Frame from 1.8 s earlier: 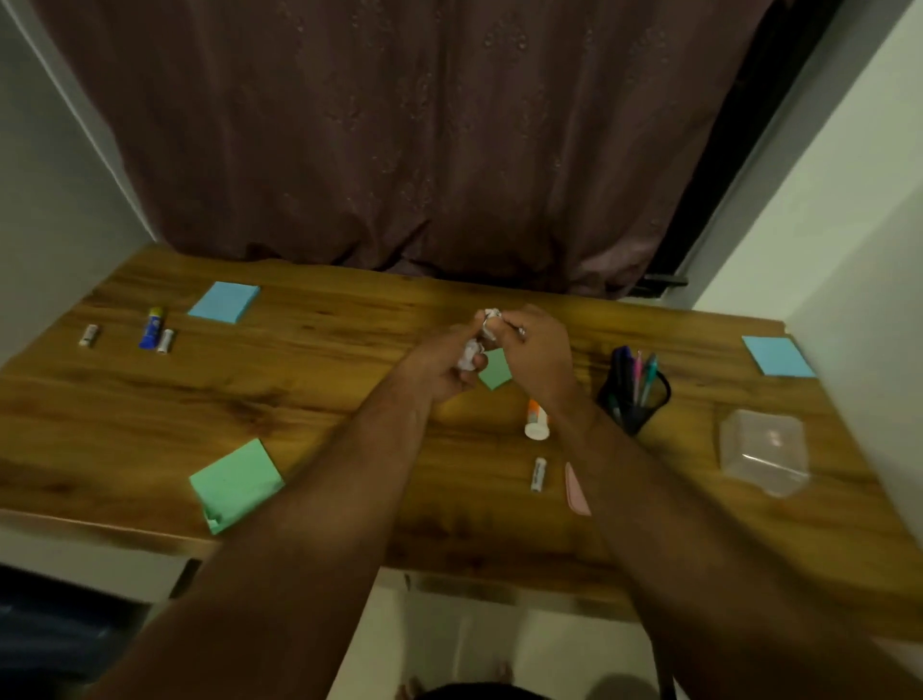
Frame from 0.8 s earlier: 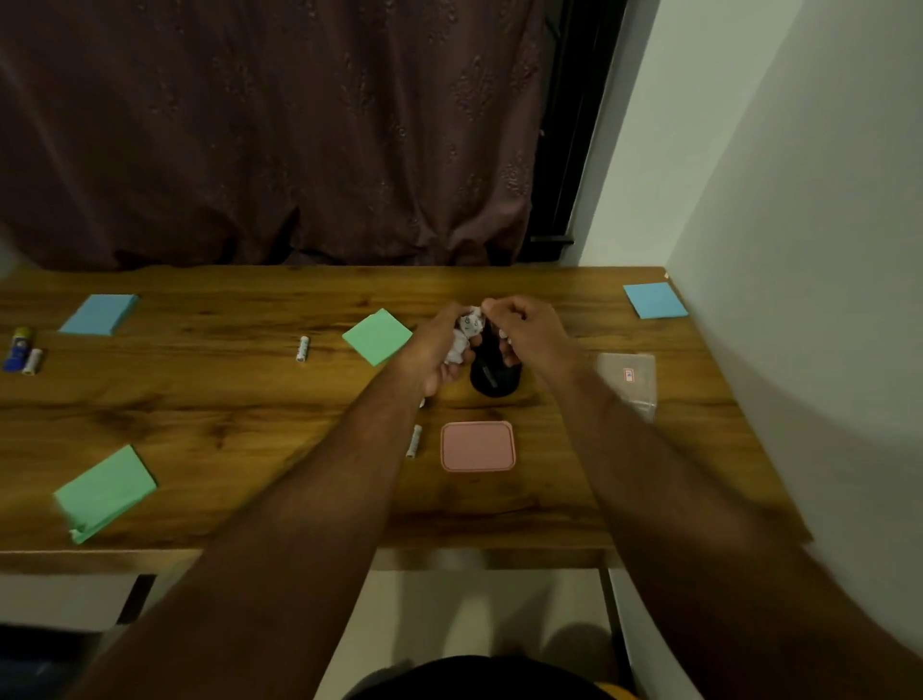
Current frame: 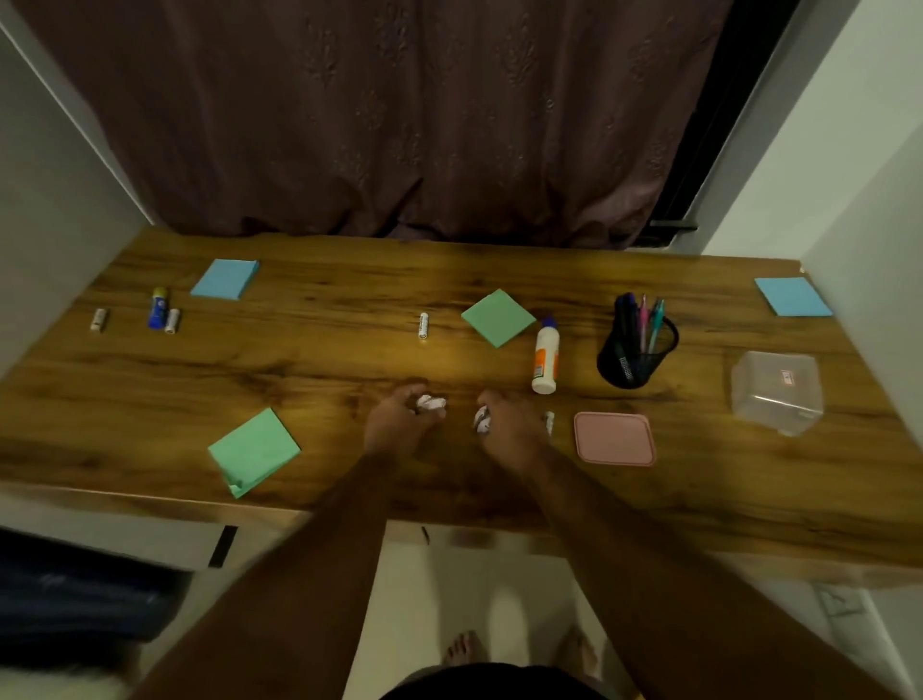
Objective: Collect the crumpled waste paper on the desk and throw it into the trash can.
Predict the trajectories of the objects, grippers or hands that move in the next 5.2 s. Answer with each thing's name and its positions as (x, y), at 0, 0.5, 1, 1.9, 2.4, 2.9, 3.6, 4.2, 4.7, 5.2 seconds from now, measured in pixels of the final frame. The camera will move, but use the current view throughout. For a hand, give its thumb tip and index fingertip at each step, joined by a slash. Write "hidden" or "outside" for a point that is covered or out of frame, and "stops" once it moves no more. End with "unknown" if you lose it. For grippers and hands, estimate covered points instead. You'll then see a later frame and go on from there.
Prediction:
crumpled paper ball: (430, 404) (428, 429) stops
black mesh pen holder: (635, 351) (635, 351) (628, 349) outside outside stops
clear plastic container: (777, 391) (777, 391) (777, 391) (777, 391) (777, 391) (777, 391) (777, 391) (731, 342) (648, 329) (648, 340)
left hand: (446, 409)/(425, 391) (401, 380)/(377, 373) (546, 327)/(534, 303) (871, 416)/(854, 396) (885, 453)/(869, 434) (798, 414)/(789, 405) (657, 408)/(643, 380) (676, 343)/(659, 334) (632, 322)/(627, 331) (507, 309)/(509, 314)
right hand: (478, 433)/(478, 400) (573, 363)/(593, 342) (607, 348)/(682, 308) (904, 448)/outside (920, 487)/outside (844, 413)/(847, 405) (720, 406)/(742, 397) (734, 341)/(736, 351) (647, 350)/(645, 346) (540, 398)/(545, 389)

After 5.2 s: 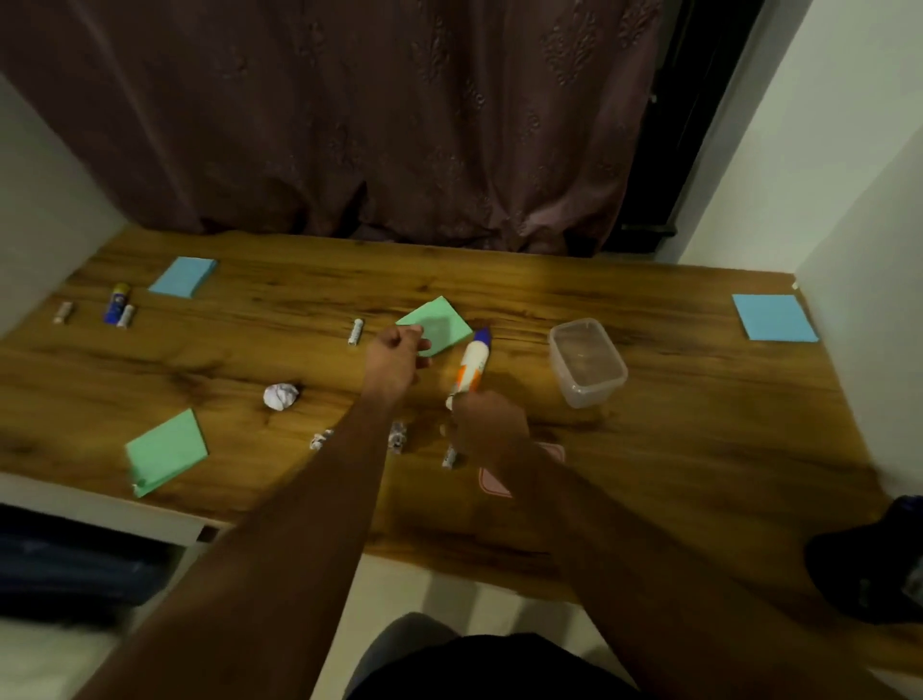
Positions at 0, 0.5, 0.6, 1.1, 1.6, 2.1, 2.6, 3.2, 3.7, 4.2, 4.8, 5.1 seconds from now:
white battery: (450, 458) (419, 402) (385, 366) (321, 366) (261, 366) (204, 366) (135, 358) (45, 346) hidden hidden hidden hidden
white battery: (355, 331) (355, 331) (355, 331) (355, 331) (349, 327) (212, 327) (141, 337) (79, 346) hidden hidden hidden hidden
white battery: (125, 315) (125, 315) (125, 315) (125, 315) (125, 315) (125, 315) (125, 315) (125, 315) (125, 315) (138, 314) (228, 280) (393, 316)
white battery: (64, 312) (64, 312) (64, 312) (64, 312) (64, 312) (64, 312) (64, 312) (64, 312) (64, 312) (69, 307) (214, 268) (370, 322)
left hand: (415, 325)/(421, 329) (382, 317)/(394, 327) (373, 308)/(395, 331) (268, 300)/(281, 328) (219, 305)/(235, 334) (182, 328)/(221, 341) (107, 327)/(160, 337) (60, 324)/(66, 329) (31, 299)/(40, 313) (64, 304)/(59, 313) (209, 274)/(220, 273) (374, 303)/(376, 322)
right hand: (446, 421)/(459, 410) (422, 379)/(425, 369) (381, 342)/(395, 339) (333, 310)/(347, 316) (343, 330)/(357, 325) (213, 326)/(213, 321) (144, 341)/(142, 336) (103, 316)/(110, 319) (109, 325)/(129, 309) (129, 328)/(139, 311) (221, 292)/(230, 270) (383, 328)/(389, 312)

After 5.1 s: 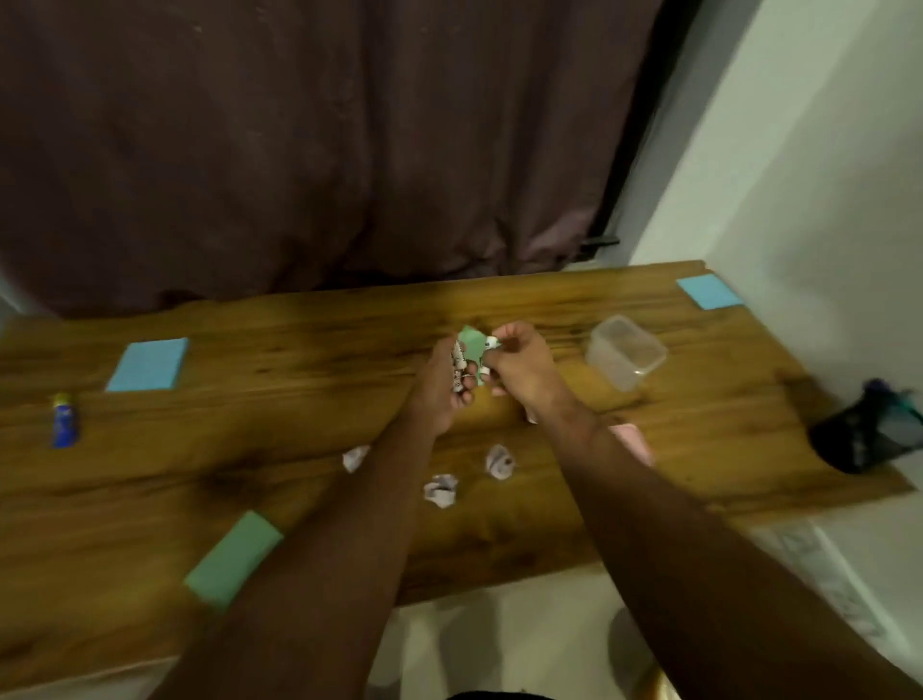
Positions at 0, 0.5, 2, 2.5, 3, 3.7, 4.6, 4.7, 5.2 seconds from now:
pink lid: (632, 442) (632, 442) (632, 442) (632, 442) (632, 442) (604, 453) (630, 326) (628, 330) (620, 339)
white battery: (492, 343) (633, 339) hidden hidden hidden hidden hidden hidden hidden
white battery: (459, 357) (600, 354) hidden hidden hidden hidden hidden hidden hidden
left hand: (456, 337)/(470, 354) (608, 335)/(611, 337) unknown
right hand: (484, 357)/(491, 340) (622, 349)/(632, 335) (651, 336)/(653, 343) (647, 339)/(649, 342) (648, 338)/(649, 340) (614, 481)/(587, 421) (644, 301)/(633, 310) (638, 308)/(630, 319) (636, 320)/(625, 331)

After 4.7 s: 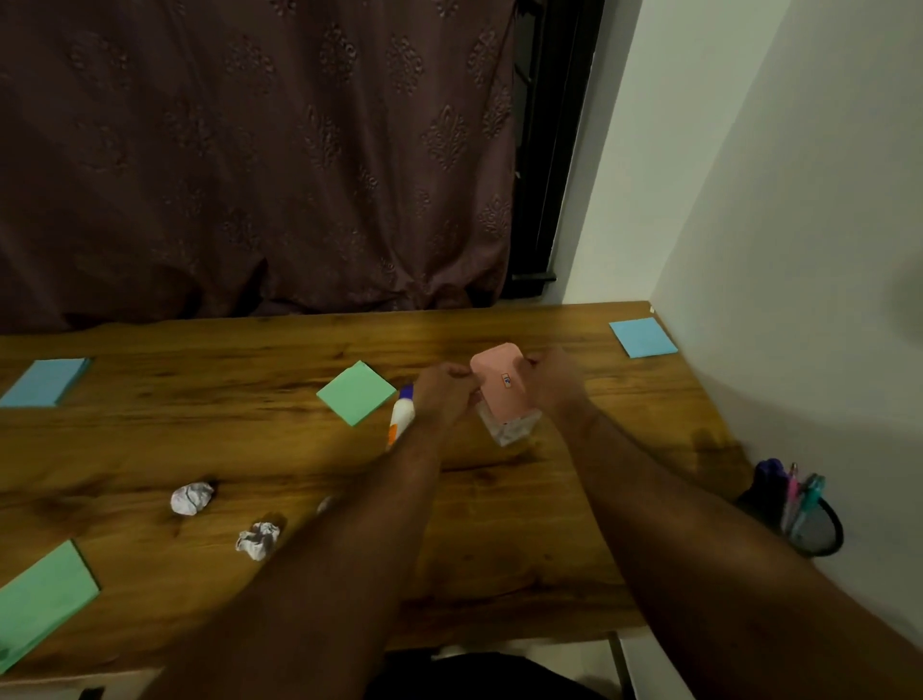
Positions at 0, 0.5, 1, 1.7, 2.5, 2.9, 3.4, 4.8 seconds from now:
left hand: (478, 376)/(472, 373) (483, 384)/(476, 383) (485, 386)/(476, 391) (473, 382)/(466, 396) (479, 390)/(466, 354) (477, 384)/(466, 354) (472, 379)/(449, 386) (461, 671)/(501, 687)
right hand: (520, 357)/(518, 368) (526, 369)/(519, 381) (522, 374)/(521, 379) (520, 382)/(522, 393) (521, 378)/(518, 361) (522, 377)/(519, 361) (530, 381)/(543, 370) (616, 641)/(574, 666)

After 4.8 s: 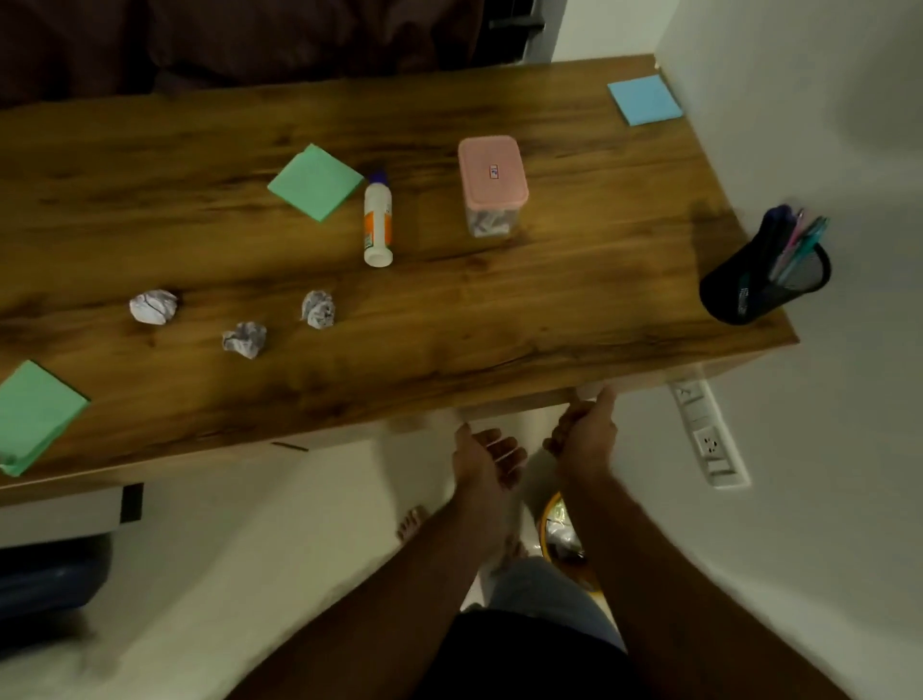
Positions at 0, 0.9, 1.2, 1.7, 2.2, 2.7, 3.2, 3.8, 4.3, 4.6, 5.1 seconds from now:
clear plastic container: (493, 206) (493, 206) (493, 206) (493, 206) (493, 206) (493, 206) (495, 213) (545, 269) (569, 424) (551, 454) (551, 484)
pink lid: (493, 172) (493, 172) (493, 172) (493, 172) (493, 172) (493, 172) (493, 171) (554, 231) (572, 406) (553, 446) (552, 478)
wooden desk drawer: (512, 407) (520, 410) (528, 450) (541, 469) (553, 502) (550, 536) stops
left hand: (468, 426)/(504, 434) (399, 442)/(447, 411) (472, 481)/(492, 484) (549, 452)/(538, 458) (561, 498)/(549, 489) (529, 327)/(526, 316) (473, 179)/(458, 186) (527, 249)/(517, 244) (535, 391)/(536, 388) (523, 431)/(510, 426) (518, 478)/(489, 448)
right hand: (606, 388)/(568, 411) (616, 404)/(561, 398) (604, 446)/(583, 466) (569, 460)/(575, 462) (567, 501)/(563, 490) (542, 319)/(540, 328) (516, 171)/(513, 189) (573, 246)/(569, 252) (608, 398)/(604, 396) (587, 450)/(587, 442) (587, 476)/(589, 474)

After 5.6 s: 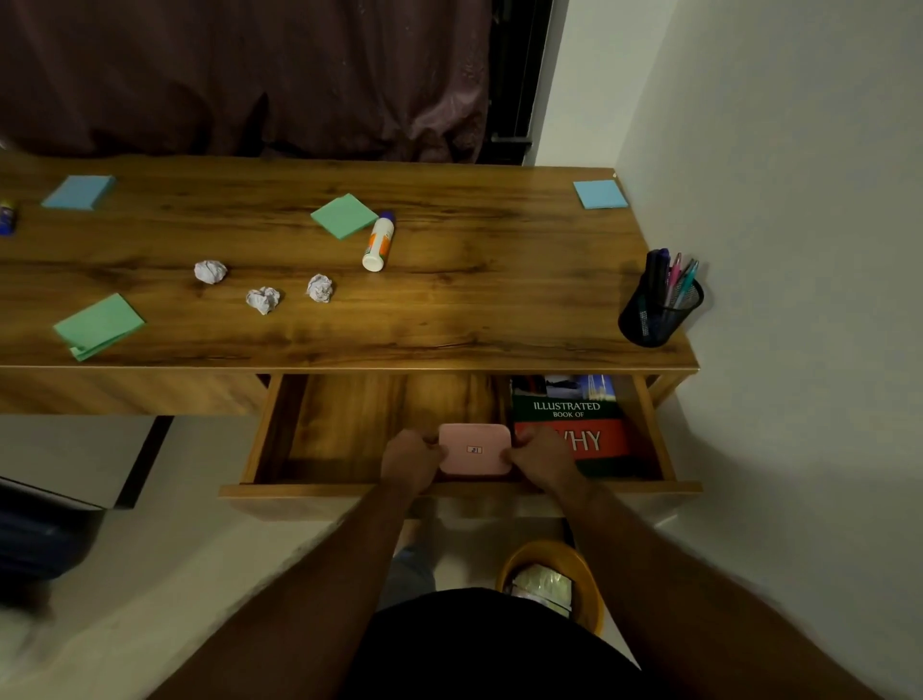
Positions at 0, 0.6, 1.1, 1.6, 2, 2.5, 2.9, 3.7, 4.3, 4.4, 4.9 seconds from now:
crumpled paper ball: (320, 289) (320, 289) (320, 289) (320, 289) (320, 289) (320, 289) (320, 289) (320, 289) (305, 288) (290, 284) hidden
wooden desk drawer: (463, 497) (463, 497) (463, 497) (470, 492) (475, 447) (479, 397) (471, 402) (471, 402) hidden hidden hidden
left hand: (442, 444)/(434, 438) (436, 428)/(421, 420) (405, 463)/(415, 488) (335, 463)/(384, 477) (350, 411)/(388, 423) (367, 348)/(395, 361) (395, 353)/(403, 367) (248, 303)/(258, 311) (202, 236)/(193, 231) (222, 248)/(210, 237) (228, 258)/(236, 256)
right hand: (503, 454)/(508, 452) (489, 429)/(494, 432) (485, 458)/(491, 470) (528, 460)/(511, 467) (521, 400)/(506, 413) (520, 342)/(500, 368) (458, 351)/(472, 381) (310, 297)/(311, 269) (295, 292)/(299, 294) (278, 285)/(283, 290) (259, 289)/(274, 300)

